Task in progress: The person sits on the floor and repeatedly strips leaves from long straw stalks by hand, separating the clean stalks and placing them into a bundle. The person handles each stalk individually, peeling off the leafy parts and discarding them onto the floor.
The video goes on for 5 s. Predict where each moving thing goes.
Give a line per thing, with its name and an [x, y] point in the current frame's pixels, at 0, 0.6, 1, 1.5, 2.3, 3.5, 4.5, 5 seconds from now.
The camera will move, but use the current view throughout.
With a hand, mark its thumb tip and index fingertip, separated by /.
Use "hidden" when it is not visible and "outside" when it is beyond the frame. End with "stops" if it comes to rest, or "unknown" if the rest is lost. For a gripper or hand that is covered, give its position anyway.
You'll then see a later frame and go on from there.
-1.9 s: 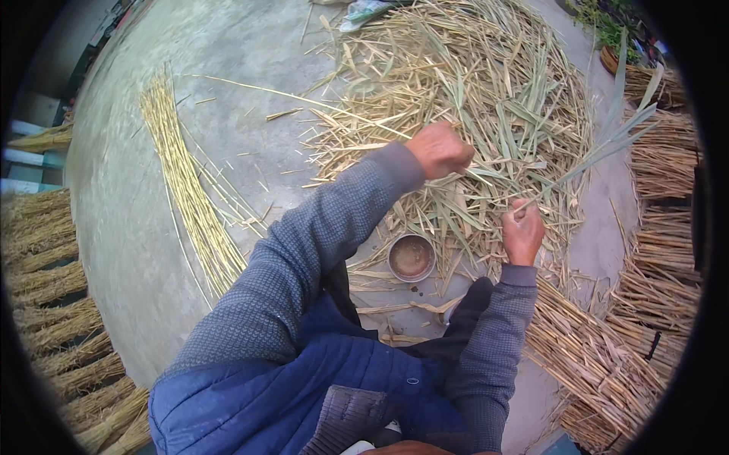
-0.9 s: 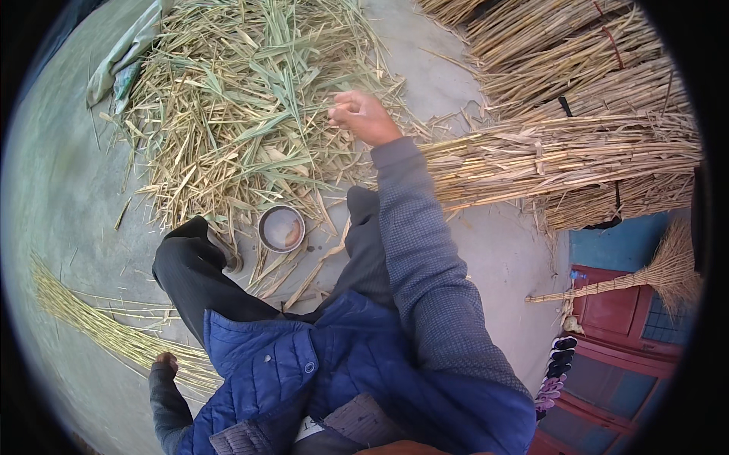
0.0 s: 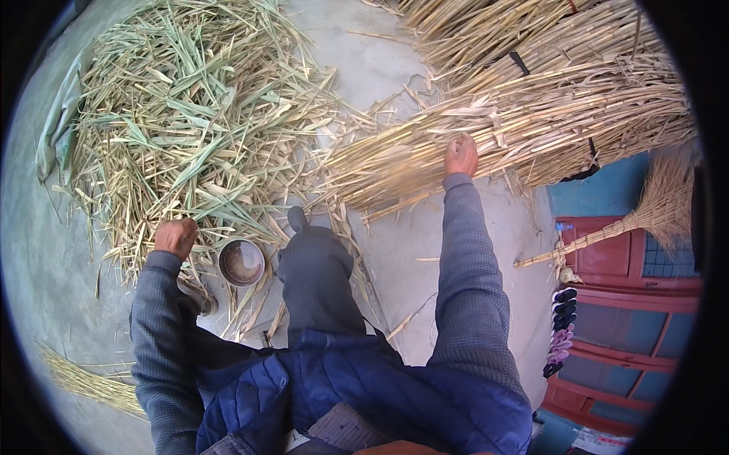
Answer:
long straw stalk: hidden hidden [484, 121] [482, 115] [418, 103] [232, 121] [236, 121] [242, 114]
left hand: [194, 232]/[189, 230] [204, 238]/[197, 230] [206, 236]/[197, 228] [204, 240]/[201, 224] [201, 228]/[192, 220] [154, 192]/[152, 183] [167, 182]/[160, 170] [165, 195]/[160, 182]
right hand: [453, 141]/[460, 136] [450, 131]/[456, 137] [456, 124]/[455, 131] [464, 113]/[462, 115] [434, 92]/[431, 97] [196, 139]/[198, 138] [180, 150]/[186, 151] [202, 131]/[204, 129]

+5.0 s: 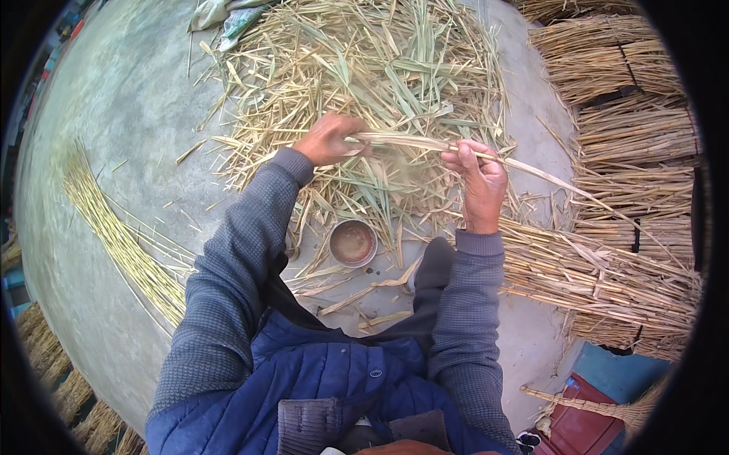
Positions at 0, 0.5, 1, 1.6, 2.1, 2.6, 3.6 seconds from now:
long straw stalk: [496, 159] [497, 161] [479, 154] [472, 151] [466, 153] [443, 153] [443, 154]
left hand: [369, 153]/[369, 138] [371, 117]/[365, 112] [362, 125]/[359, 110] [342, 103]/[340, 102] [365, 137]/[357, 131] [388, 149]/[384, 140] [364, 141]/[360, 134]
right hand: [466, 146]/[460, 142] [472, 146]/[466, 147] [460, 143]/[454, 144] [448, 137]/[441, 141] [426, 144]/[422, 142] [432, 142]/[428, 142] [428, 144]/[423, 146]

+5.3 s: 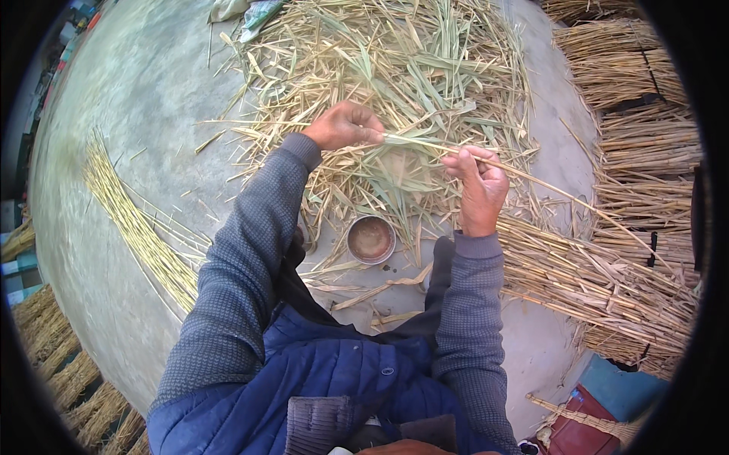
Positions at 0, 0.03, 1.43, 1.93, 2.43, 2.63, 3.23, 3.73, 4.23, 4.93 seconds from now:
long straw stalk: [450, 149] [450, 149] [446, 143] [442, 143] [428, 141] [429, 140] [423, 140] [418, 127] [412, 122] [411, 131]
left hand: [380, 139]/[378, 134] [380, 137]/[379, 135] [421, 139]/[418, 132] [407, 141]/[402, 128] [417, 148]/[412, 139] [414, 144]/[407, 138] [395, 120]/[387, 103] [361, 121]/[354, 119] [418, 122]/[414, 118] [371, 122]/[364, 118]
right hand: [464, 151]/[464, 148] [465, 151]/[465, 148] [452, 141]/[446, 142] [452, 141]/[448, 141] [454, 142]/[448, 140] [456, 141]/[454, 139] [447, 143]/[446, 141] [473, 148]/[473, 139] [458, 145]/[456, 143] [467, 143]/[463, 140]

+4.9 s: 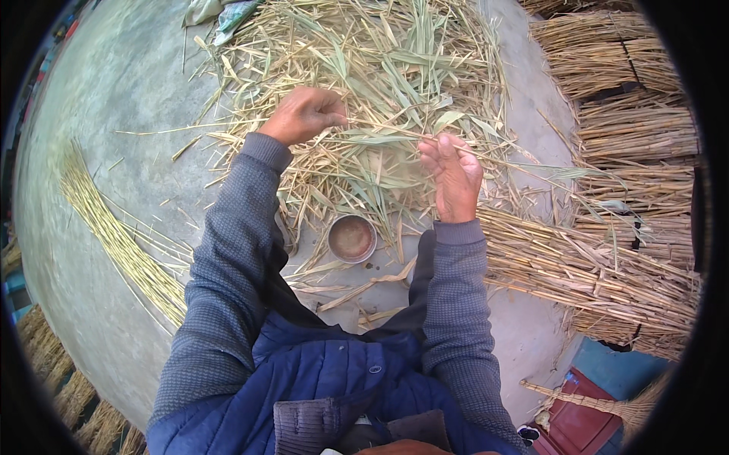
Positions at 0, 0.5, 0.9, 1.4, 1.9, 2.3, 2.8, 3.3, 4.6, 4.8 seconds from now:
long straw stalk: [387, 129] [391, 135] [376, 132] [376, 129] [377, 130] [372, 138] [216, 118] [144, 189] hidden hidden
left hand: [346, 122]/[339, 117] [371, 104]/[369, 101] [336, 103]/[325, 93] [359, 132]/[345, 127] [376, 136]/[367, 131] [376, 144]/[368, 140] [336, 142]/[325, 140] [190, 209]/[187, 206] [334, 250]/[331, 250] [339, 238]/[335, 240]
right hand: [445, 138]/[440, 135] [432, 140]/[428, 138] [442, 140]/[438, 139] [448, 139]/[446, 137] [446, 140]/[447, 135] [437, 143]/[445, 139] [444, 141]/[457, 124] [444, 145]/[454, 131] [512, 266]/[514, 265] [536, 250]/[536, 250]

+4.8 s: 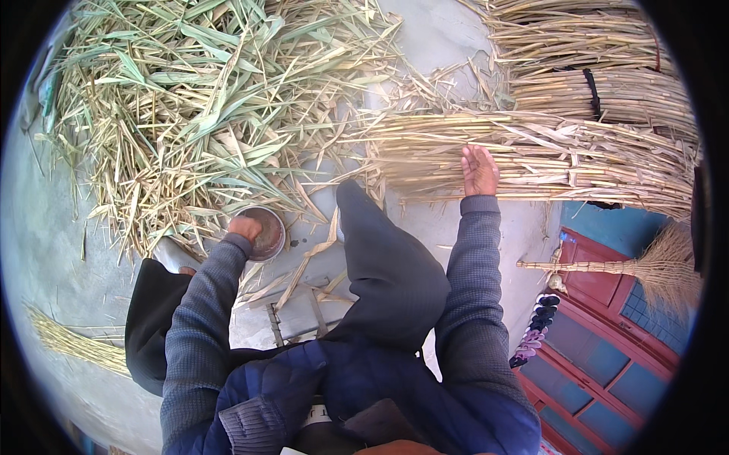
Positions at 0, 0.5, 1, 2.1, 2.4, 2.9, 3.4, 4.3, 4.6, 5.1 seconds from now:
long straw stalk: hidden [463, 115] [331, 143] [262, 90] [239, 94] [219, 117] [217, 121] [216, 123] [222, 104] [254, 77]
left hand: [252, 231]/[250, 234] [234, 174]/[239, 167] [191, 201]/[189, 184] [183, 159]/[168, 151] [150, 175]/[139, 165] [179, 168]/[168, 155] [169, 172]/[164, 159] [116, 140]/[113, 140] [150, 163]/[143, 161] [115, 181]/[110, 179]
right hand: [477, 148]/[477, 146] [454, 109]/[448, 104] [272, 171]/[264, 139] [231, 101]/[236, 91] [274, 69]/[276, 64] [219, 104]/[228, 95] [238, 100]/[244, 90] [240, 97]/[248, 86] [248, 78]/[255, 71] [293, 55]/[295, 55]

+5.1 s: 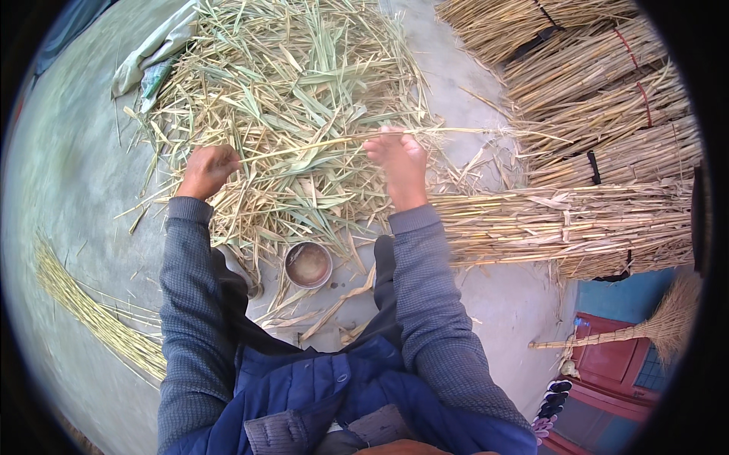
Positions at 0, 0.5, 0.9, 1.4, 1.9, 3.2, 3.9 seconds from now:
long straw stalk: [359, 136] [330, 157] [346, 144] [309, 149] [285, 155] [293, 164] [294, 157]
left hand: [238, 165]/[233, 162] [274, 176]/[266, 174] [234, 174]/[230, 173] [286, 156]/[280, 154] [282, 160]/[275, 159] [298, 167]/[290, 162] [274, 169]/[268, 163]
right hand: [383, 130]/[381, 131] [343, 149]/[339, 149] [403, 126]/[395, 128] [372, 135]/[367, 148] [372, 136]/[367, 133] [336, 141]/[330, 149] [386, 128]/[379, 135]

